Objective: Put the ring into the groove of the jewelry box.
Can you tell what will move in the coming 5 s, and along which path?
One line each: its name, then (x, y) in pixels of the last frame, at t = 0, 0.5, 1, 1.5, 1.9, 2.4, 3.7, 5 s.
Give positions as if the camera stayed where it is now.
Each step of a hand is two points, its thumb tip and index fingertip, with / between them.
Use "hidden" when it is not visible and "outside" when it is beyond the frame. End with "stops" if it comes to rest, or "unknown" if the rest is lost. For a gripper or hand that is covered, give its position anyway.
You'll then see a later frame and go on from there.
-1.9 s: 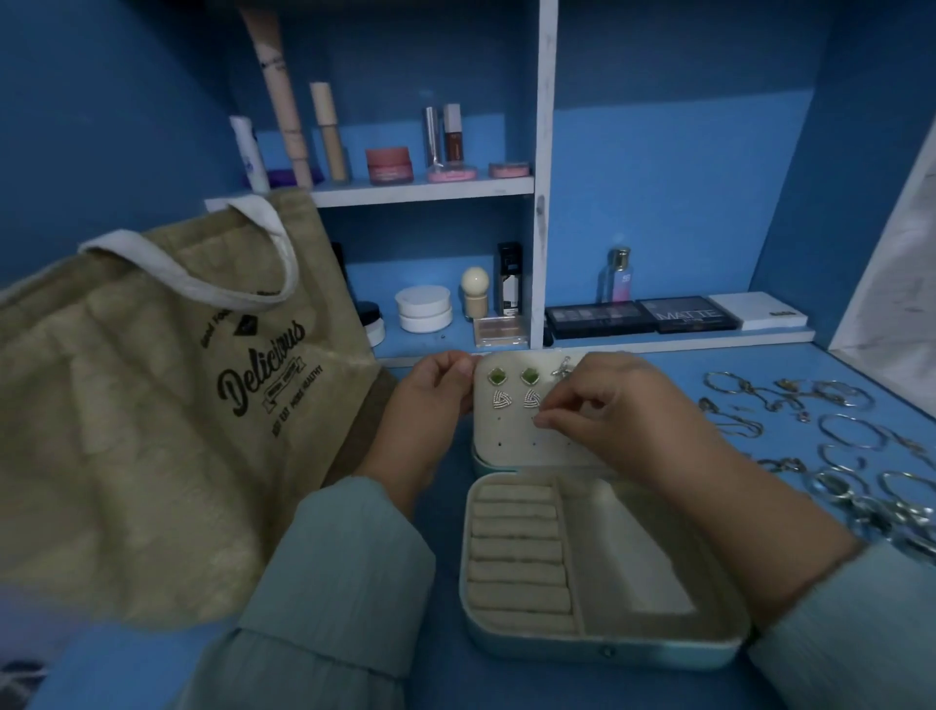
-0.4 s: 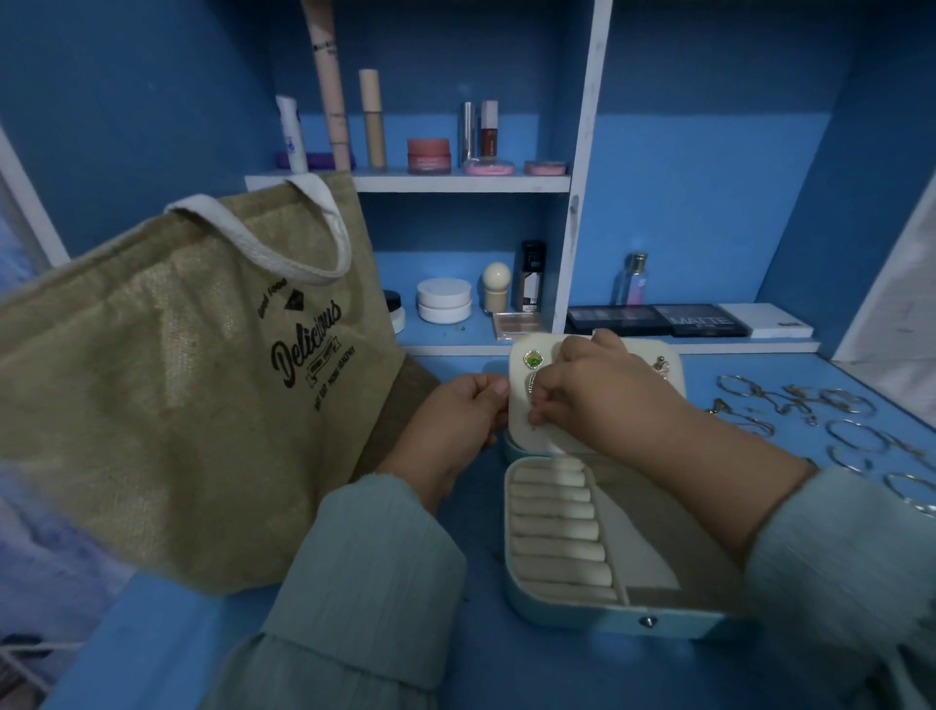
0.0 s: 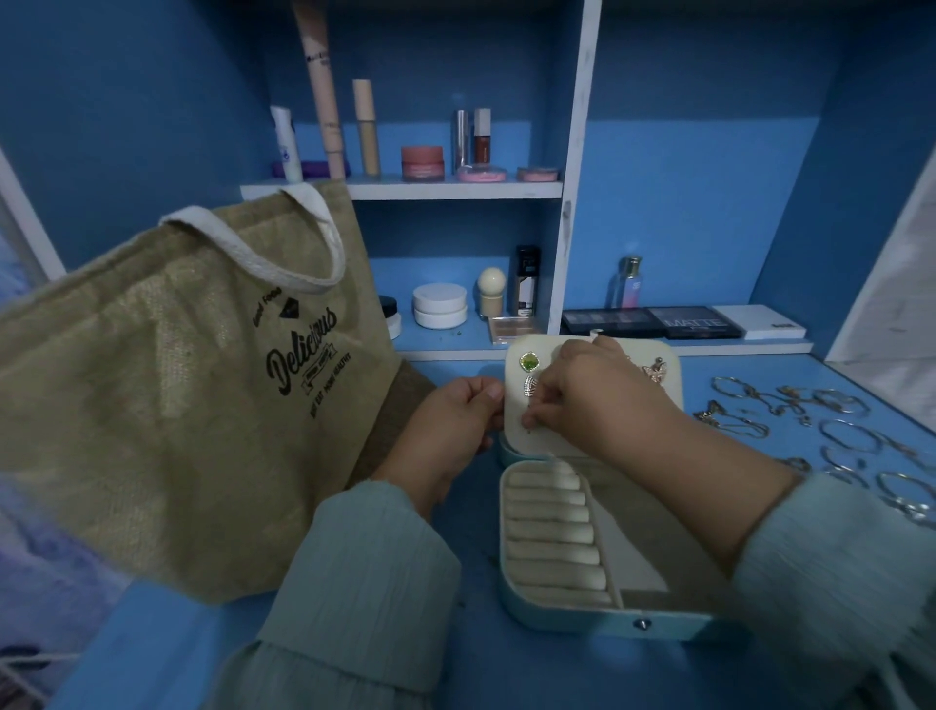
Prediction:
left hand: (497, 378)/(517, 393) (496, 378)/(516, 393) (497, 377)/(517, 389) (507, 397)/(525, 400) (518, 402)/(528, 409) (537, 399)/(544, 410) (532, 423)/(552, 436) (535, 425)/(547, 431)
right hand: (514, 411)/(530, 408) (516, 396)/(530, 394) (519, 402)/(562, 278) (541, 433)/(598, 370) (549, 425)/(600, 400) (553, 414)/(600, 405) (548, 415)/(602, 411) (548, 415)/(599, 412)

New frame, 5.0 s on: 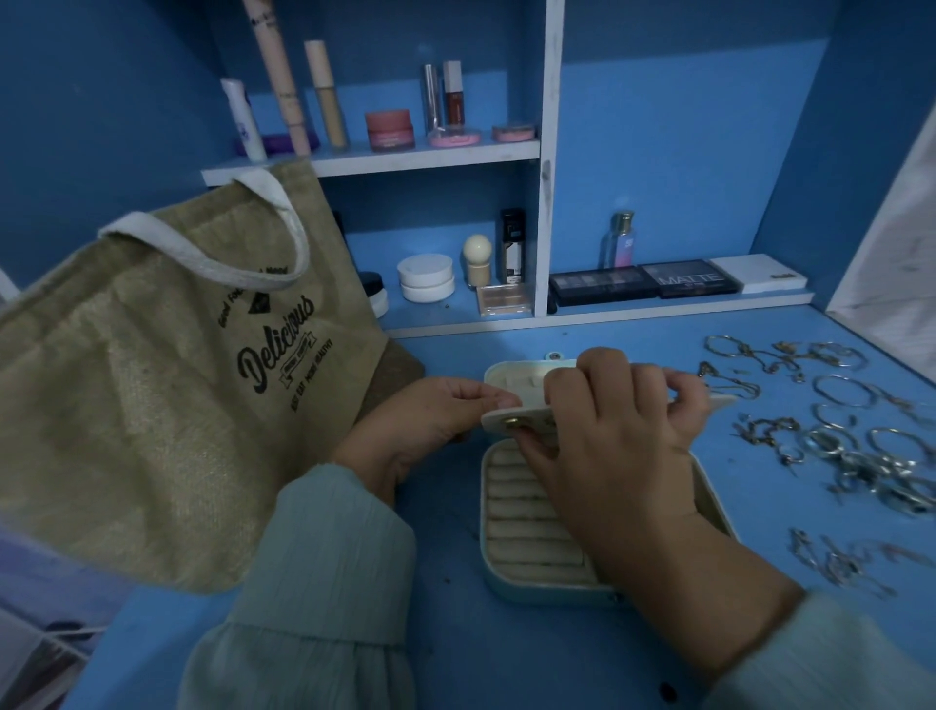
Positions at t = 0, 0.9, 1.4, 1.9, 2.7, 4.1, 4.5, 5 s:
teal jewelry box with hinged earring panel: (576, 483) (577, 485) (578, 484) (579, 483) (588, 464) (591, 471) (590, 473) (600, 468)
left hand: (516, 403)/(526, 410) (510, 411)/(519, 415) (516, 407)/(521, 410) (518, 407)/(521, 409) (483, 399)/(512, 391) (487, 395)/(506, 378) (486, 399)/(489, 427) (555, 403)/(555, 389)
right hand: (525, 396)/(574, 392) (520, 397)/(575, 389) (527, 398)/(576, 389) (523, 397)/(578, 384) (516, 407)/(557, 328) (674, 377)/(644, 378) (672, 385)/(640, 378) (757, 442)/(752, 448)

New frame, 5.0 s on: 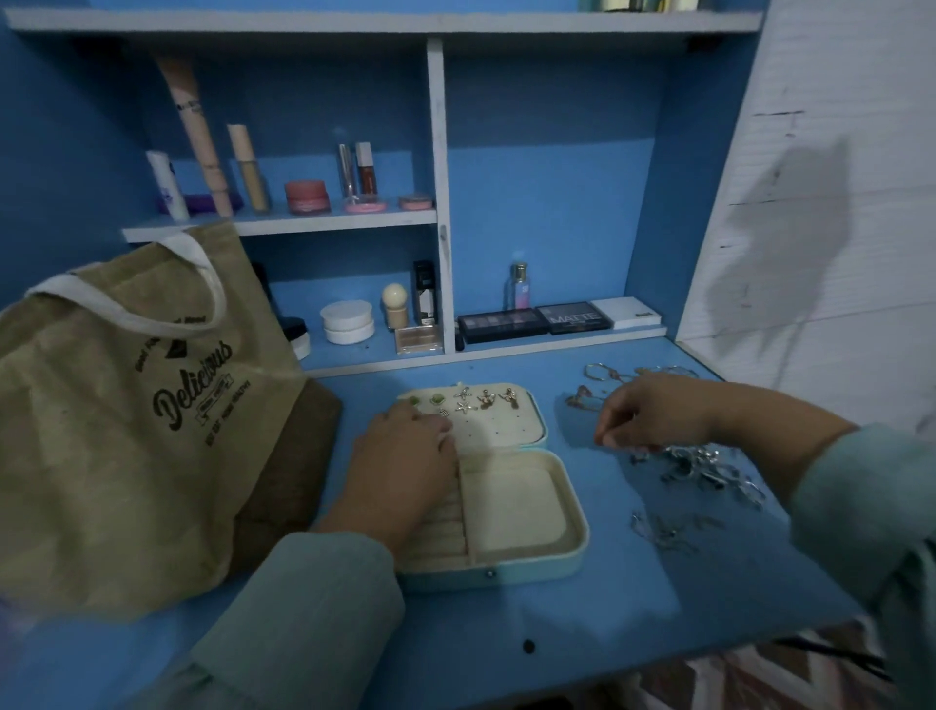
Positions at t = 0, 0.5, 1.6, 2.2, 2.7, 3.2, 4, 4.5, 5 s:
small heart stud earring: hidden hidden (667, 470) (635, 440) (490, 401) (463, 407) (446, 419) stops
left hand: (448, 425)/(452, 414) (603, 463)/(602, 449) (595, 443)/(594, 453) (573, 416)/(570, 426) (413, 365)/(416, 373) (391, 380)/(397, 390) (374, 349)/(386, 351) stops
right hand: (603, 445)/(599, 450) (717, 496)/(699, 493) (670, 467)/(649, 449) (639, 443)/(651, 444) (498, 409)/(492, 403) (463, 407)/(456, 399) (444, 413)/(441, 406) (438, 410)/(436, 410) (438, 407)/(437, 409)

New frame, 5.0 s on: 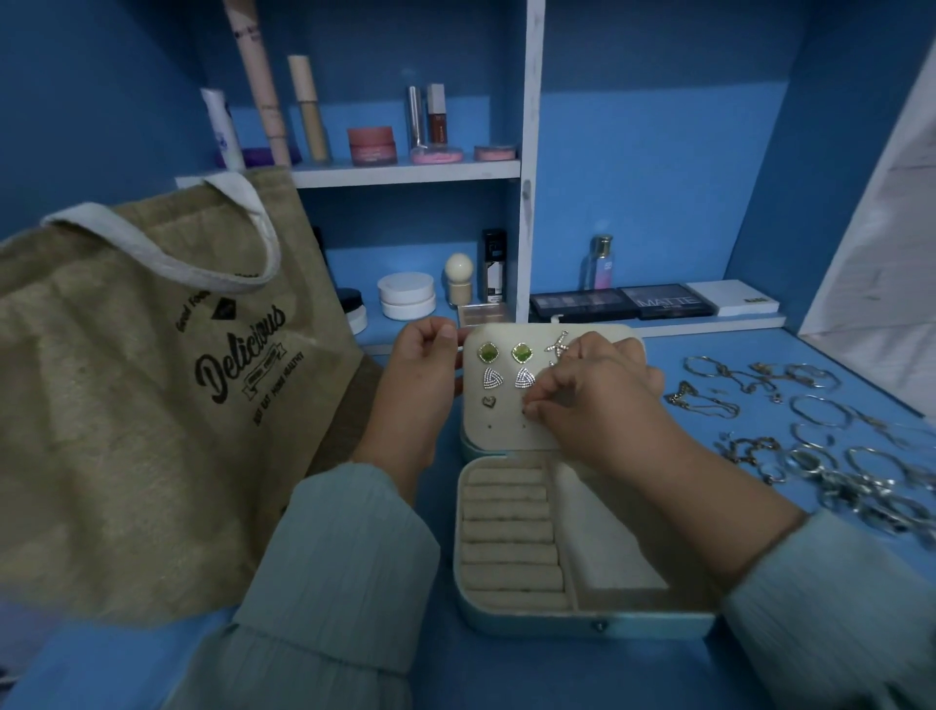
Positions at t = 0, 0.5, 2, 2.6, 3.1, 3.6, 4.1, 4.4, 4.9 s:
left hand: (446, 320)/(461, 323) (447, 320)/(463, 324) (525, 398)/(531, 393) (534, 420)/(540, 418) (527, 426)/(539, 428) (523, 426)/(537, 428) (526, 422)/(540, 424) stops
right hand: (519, 395)/(516, 398) (520, 388)/(528, 373) (541, 403)/(600, 399) stops

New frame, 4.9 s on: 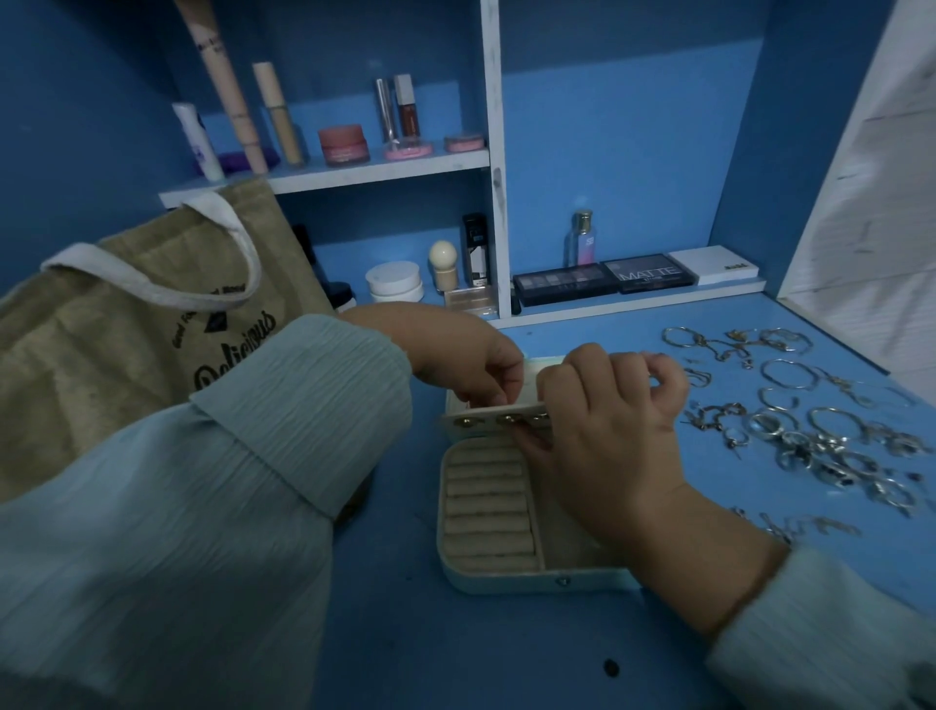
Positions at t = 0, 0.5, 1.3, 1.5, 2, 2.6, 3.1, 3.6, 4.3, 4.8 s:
teal jewelry box with hinged earring panel: (541, 474) (540, 474) (540, 473) (539, 474) (539, 472) (539, 474) (538, 475) (539, 476) (548, 463) (548, 455)
left hand: (504, 401)/(511, 403) (504, 402)/(511, 404) (500, 407)/(512, 412) (504, 406)/(511, 406) (501, 408)/(506, 413) (504, 413)/(504, 421) (511, 403)/(509, 408) (509, 418)/(512, 430) (431, 372)/(449, 388) (451, 399)/(457, 397)
right hand: (514, 392)/(564, 385) (517, 393)/(564, 384) (512, 392)/(564, 387) (513, 392)/(563, 388) (511, 394)/(557, 385) (512, 392)/(555, 386) (521, 391)/(552, 387) (517, 392)/(552, 387) (513, 408)/(520, 323) (553, 361)/(555, 279)

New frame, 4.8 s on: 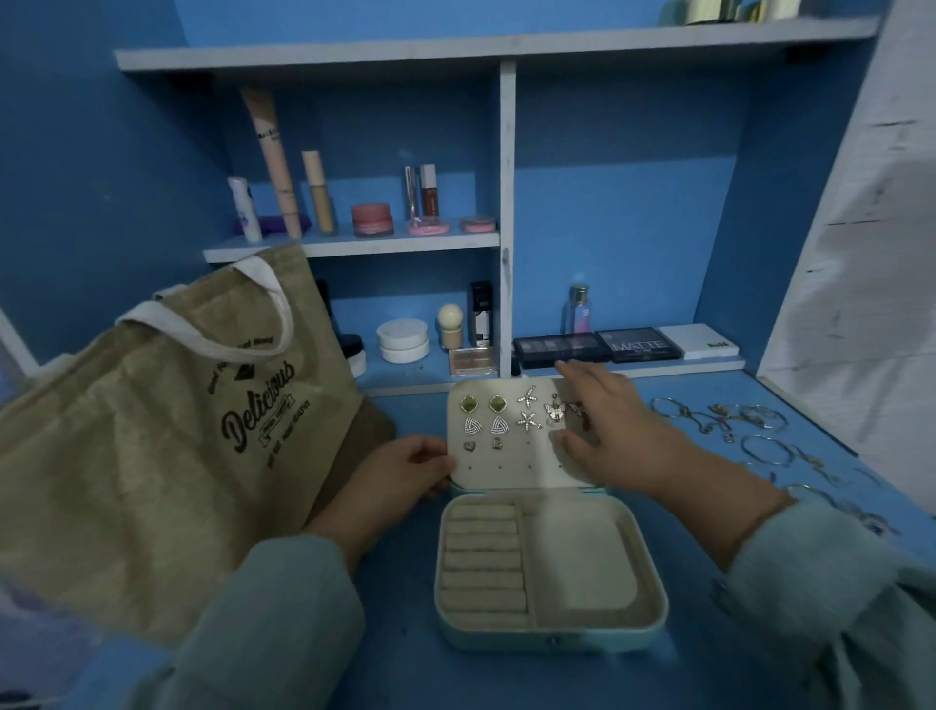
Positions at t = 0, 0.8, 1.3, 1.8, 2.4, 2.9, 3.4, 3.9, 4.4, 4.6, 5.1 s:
teal jewelry box with hinged earring panel: (541, 515) (537, 521) (529, 475) stops
tiny silver jewelry piece: hidden hidden hidden hidden hidden hidden hidden hidden (863, 506) (864, 502) (794, 457)
left hand: (453, 455)/(459, 454) (449, 456)/(452, 466) (485, 450)/(470, 491) (692, 440)/(669, 447) (726, 433)/(727, 423) (730, 420)/(720, 427) (742, 428)/(743, 429) (733, 422)/(724, 422) (705, 443)/(696, 448) (707, 452)/(708, 453) (705, 444)/(716, 445)
right hand: (549, 426)/(554, 351) (588, 464)/(577, 422) (647, 469)/(646, 489) (820, 464)/(819, 471) (876, 500)/(850, 494) (870, 480)/(842, 469) (867, 481)/(841, 470) (867, 479)/(842, 466) (865, 496)/(848, 490) (870, 492)/(858, 494) (793, 452)/(796, 459)

